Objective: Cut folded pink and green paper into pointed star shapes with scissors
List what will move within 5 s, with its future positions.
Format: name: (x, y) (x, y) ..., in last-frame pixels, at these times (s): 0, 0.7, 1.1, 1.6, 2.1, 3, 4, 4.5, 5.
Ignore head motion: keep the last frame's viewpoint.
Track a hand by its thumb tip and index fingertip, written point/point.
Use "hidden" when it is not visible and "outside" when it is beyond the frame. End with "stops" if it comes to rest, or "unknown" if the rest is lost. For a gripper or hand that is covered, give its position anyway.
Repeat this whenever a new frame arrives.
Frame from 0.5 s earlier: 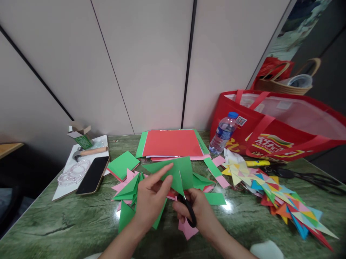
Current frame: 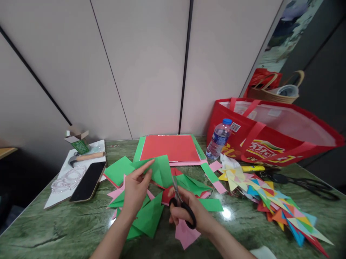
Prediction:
black-handled scissors: (180, 201) (182, 203) (182, 200) (185, 205) (187, 210) (188, 208) (187, 201) (201, 183) (199, 182)
folded green paper: (157, 170) (171, 175) (173, 175) (175, 177) (177, 188) (176, 184) (178, 184) (144, 194) (130, 195)
left hand: (153, 170)/(153, 160) (167, 179)/(167, 171) (170, 181)/(170, 174) (173, 183)/(174, 176) (174, 187)/(175, 177) (174, 187)/(175, 178) (177, 189)/(180, 182) (146, 181)/(150, 182) (151, 178)/(153, 175)
right hand: (170, 212)/(170, 199) (169, 209)/(168, 197) (169, 214)/(169, 196) (168, 207)/(173, 197) (170, 208)/(177, 200) (168, 207)/(176, 201) (172, 195)/(175, 196) (197, 181)/(197, 174) (198, 182)/(196, 175)

